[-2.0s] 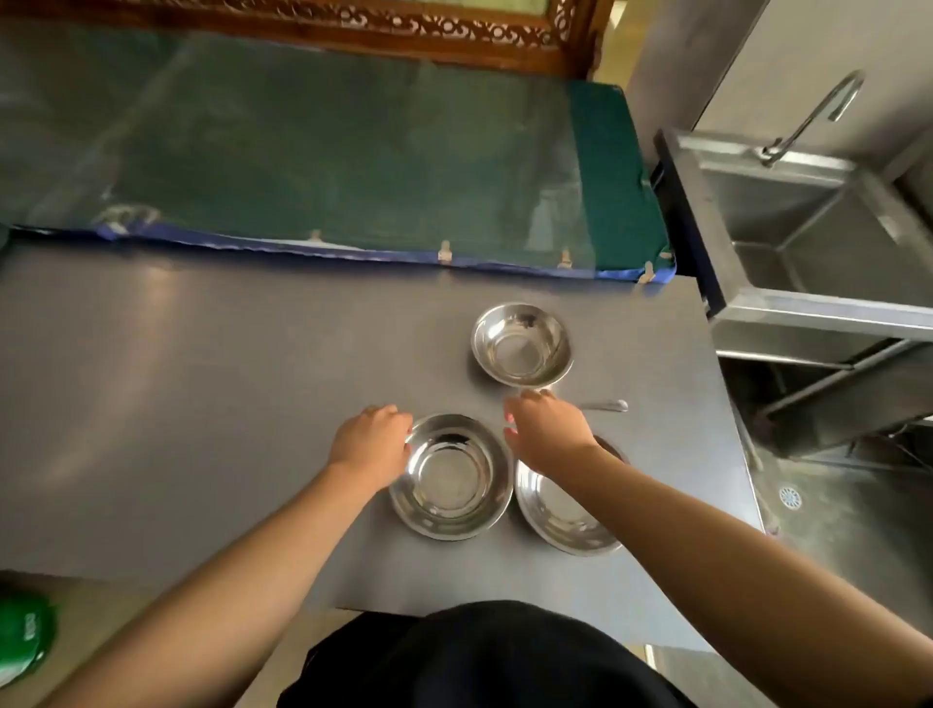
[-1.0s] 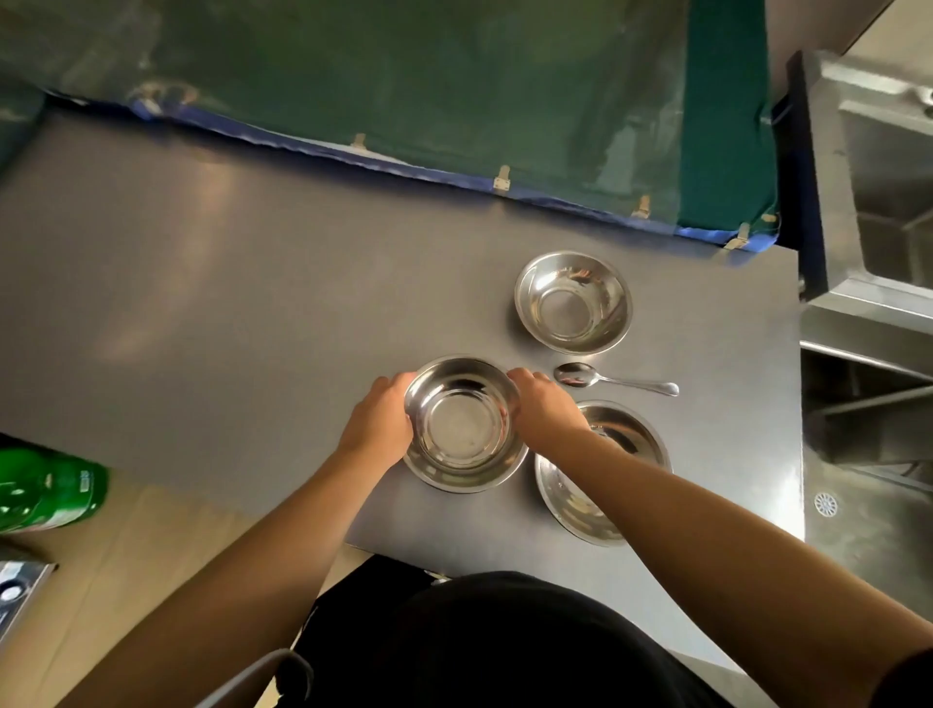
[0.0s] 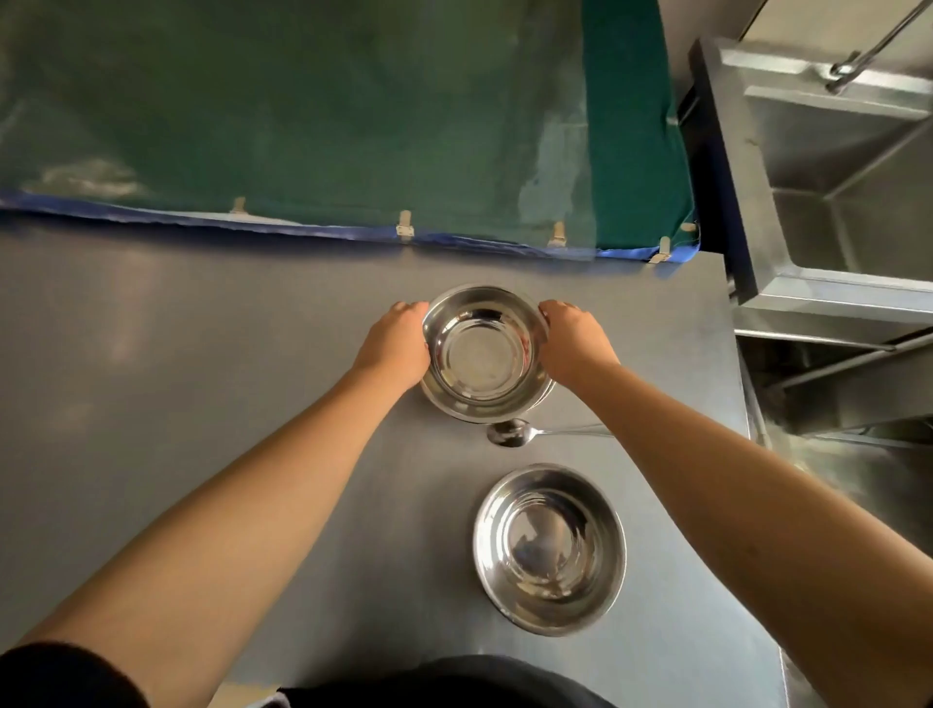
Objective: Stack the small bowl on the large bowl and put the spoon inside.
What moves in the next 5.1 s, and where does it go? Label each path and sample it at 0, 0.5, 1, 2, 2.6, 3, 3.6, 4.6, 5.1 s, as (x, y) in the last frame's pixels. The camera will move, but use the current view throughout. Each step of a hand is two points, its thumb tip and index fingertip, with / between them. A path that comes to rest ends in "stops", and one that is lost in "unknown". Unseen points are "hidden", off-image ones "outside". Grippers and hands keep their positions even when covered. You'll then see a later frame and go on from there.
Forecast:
steel bowl: (485, 353) (499, 352) (497, 356) (531, 448) (554, 554) (564, 571) (549, 567) (453, 510) (446, 493)
left hand: (418, 341)/(428, 318) (433, 341)/(442, 311) (440, 348)/(436, 317) (456, 428)/(472, 390) (475, 530)/(495, 484) (486, 552)/(501, 506) (475, 543)/(482, 501) (381, 511)/(397, 490) (376, 494)/(384, 472)
right hand: (549, 335)/(541, 329) (558, 342)/(549, 330) (546, 354)/(556, 326) (608, 458)/(618, 418) (637, 563)/(637, 528) (645, 577)/(641, 554) (628, 577)/(614, 558) (571, 448)/(557, 423) (570, 442)/(560, 436)

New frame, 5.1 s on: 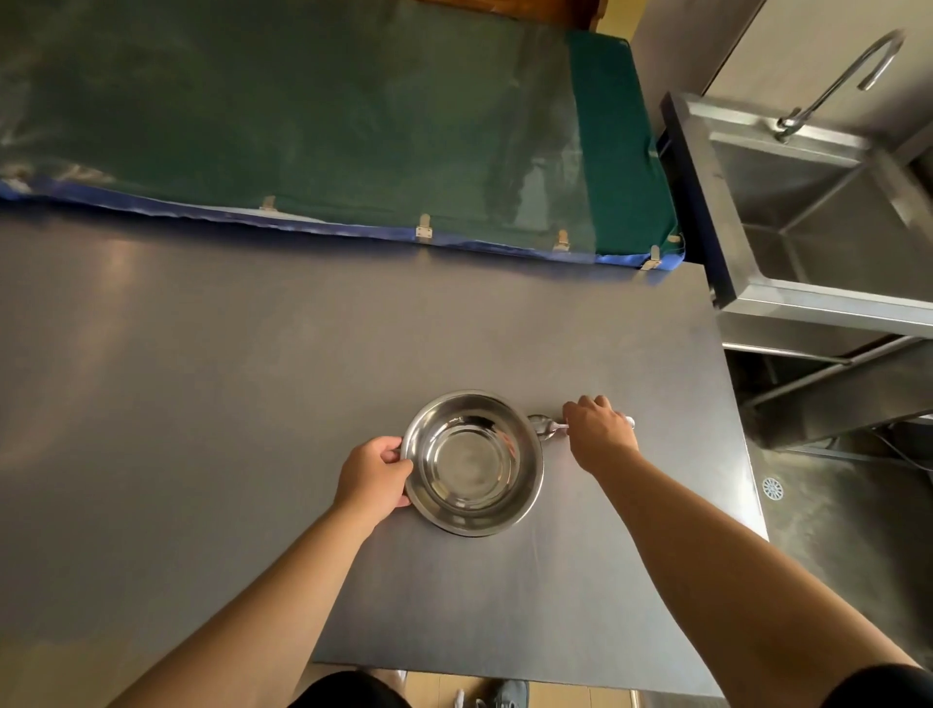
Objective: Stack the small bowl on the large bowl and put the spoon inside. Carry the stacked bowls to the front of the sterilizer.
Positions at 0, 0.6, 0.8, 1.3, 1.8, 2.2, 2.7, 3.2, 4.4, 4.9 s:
steel bowl: (472, 463) (484, 457) (498, 455) (497, 451) (498, 452) (502, 451) (510, 441) (679, 431) hidden hidden
metal spoon: (564, 426) (589, 449) (559, 463) (515, 473) (525, 470) hidden hidden hidden hidden hidden
left hand: (404, 465)/(410, 445) (423, 454)/(427, 438) (439, 455)/(445, 439) (446, 464)/(448, 440) (452, 462)/(451, 445) (447, 442)/(433, 408) (449, 431)/(464, 410) (609, 400)/(626, 375) unknown
right hand: (584, 419)/(572, 417) (591, 451)/(588, 450) (559, 464)/(557, 467) (512, 473)/(513, 473) (525, 463)/(523, 459) (561, 448)/(568, 423) (575, 463)/(569, 447) (754, 475)/(762, 454) unknown

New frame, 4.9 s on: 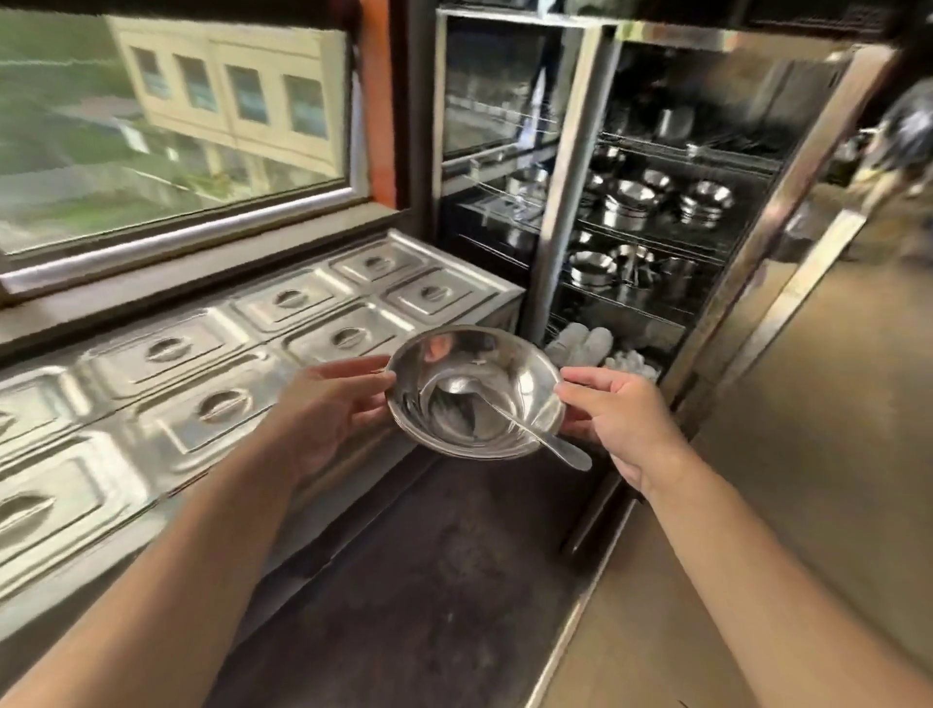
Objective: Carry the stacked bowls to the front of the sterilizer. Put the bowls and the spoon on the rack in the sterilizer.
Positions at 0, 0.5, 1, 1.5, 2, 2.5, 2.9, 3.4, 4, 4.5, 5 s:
steel bowl: (475, 393) (559, 297) (593, 257) (622, 222) (671, 218) (704, 231) stops
metal spoon: (513, 419) (513, 419) (513, 419) (513, 419) (513, 419) (513, 419) (513, 419) (513, 419) (709, 240) (705, 239) (699, 223)
left hand: (396, 386)/(401, 368) (509, 283)/(511, 273) (555, 241)/(556, 238) (592, 206)/(595, 205) (647, 201)/(646, 203) (679, 221)/(673, 222) (682, 227)/(680, 227) (683, 225)/(683, 225) (656, 242)/(662, 228) (639, 254)/(647, 236) (637, 252)/(648, 233)
right hand: (554, 387)/(555, 374) (614, 302)/(617, 297) (638, 260)/(642, 258) (658, 229)/(666, 230) (703, 226)/(708, 227) (731, 234)/(737, 235) (736, 241)/(744, 245) (732, 237)/(747, 237) (711, 236)/(720, 242) (708, 236)/(712, 249) (701, 225)/(697, 234)

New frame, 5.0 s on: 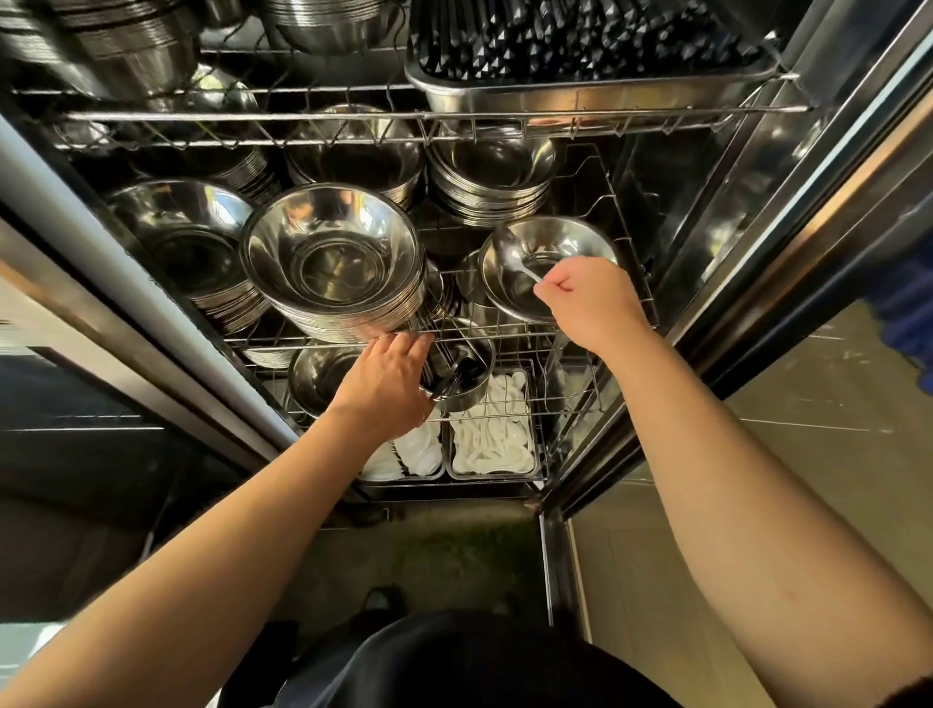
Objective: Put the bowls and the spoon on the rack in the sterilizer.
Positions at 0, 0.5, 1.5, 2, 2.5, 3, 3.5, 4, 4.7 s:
steel bowl: (545, 264) (545, 264) (545, 264) (545, 264) (545, 264) (546, 270) (541, 273) (513, 279) (499, 278)
metal spoon: (535, 276) (490, 400) (463, 378) (455, 394) hidden hidden hidden hidden hidden
left hand: (432, 391)/(428, 323) (417, 388)/(428, 327) (422, 395)/(426, 326) (426, 396)/(427, 326) (429, 397)/(424, 329) (526, 332)/(482, 266) (535, 320)/(478, 261) (503, 326)/(450, 274) (521, 336)/(463, 266)
right hand: (544, 282)/(543, 303) (503, 403)/(506, 411) (494, 387)/(490, 388) (486, 400)/(473, 392) (518, 307)/(519, 300) (574, 274)/(606, 248) (567, 291)/(605, 254) (539, 304)/(575, 260) (525, 280)/(559, 246)

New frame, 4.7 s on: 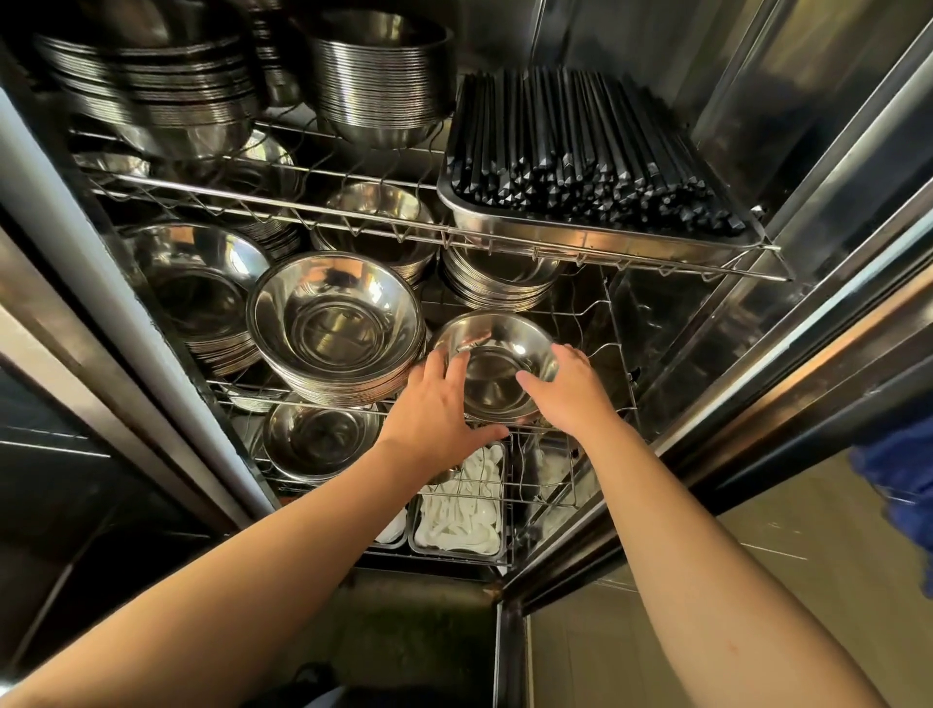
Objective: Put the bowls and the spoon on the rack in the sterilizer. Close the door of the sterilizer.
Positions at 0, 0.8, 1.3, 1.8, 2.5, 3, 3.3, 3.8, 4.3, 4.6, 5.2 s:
glass sterilizer door: (795, 504) (795, 504) (795, 504) (795, 504) (795, 504) (706, 670) (578, 628) (518, 519) (504, 400) (517, 367) (544, 317)
left hand: (507, 429)/(461, 350) (483, 421)/(458, 363) (464, 424)/(439, 365) outside/(292, 628) unknown
right hand: (518, 372)/(554, 343) (528, 392)/(554, 360) (519, 400)/(541, 357) outside/(580, 693) unknown

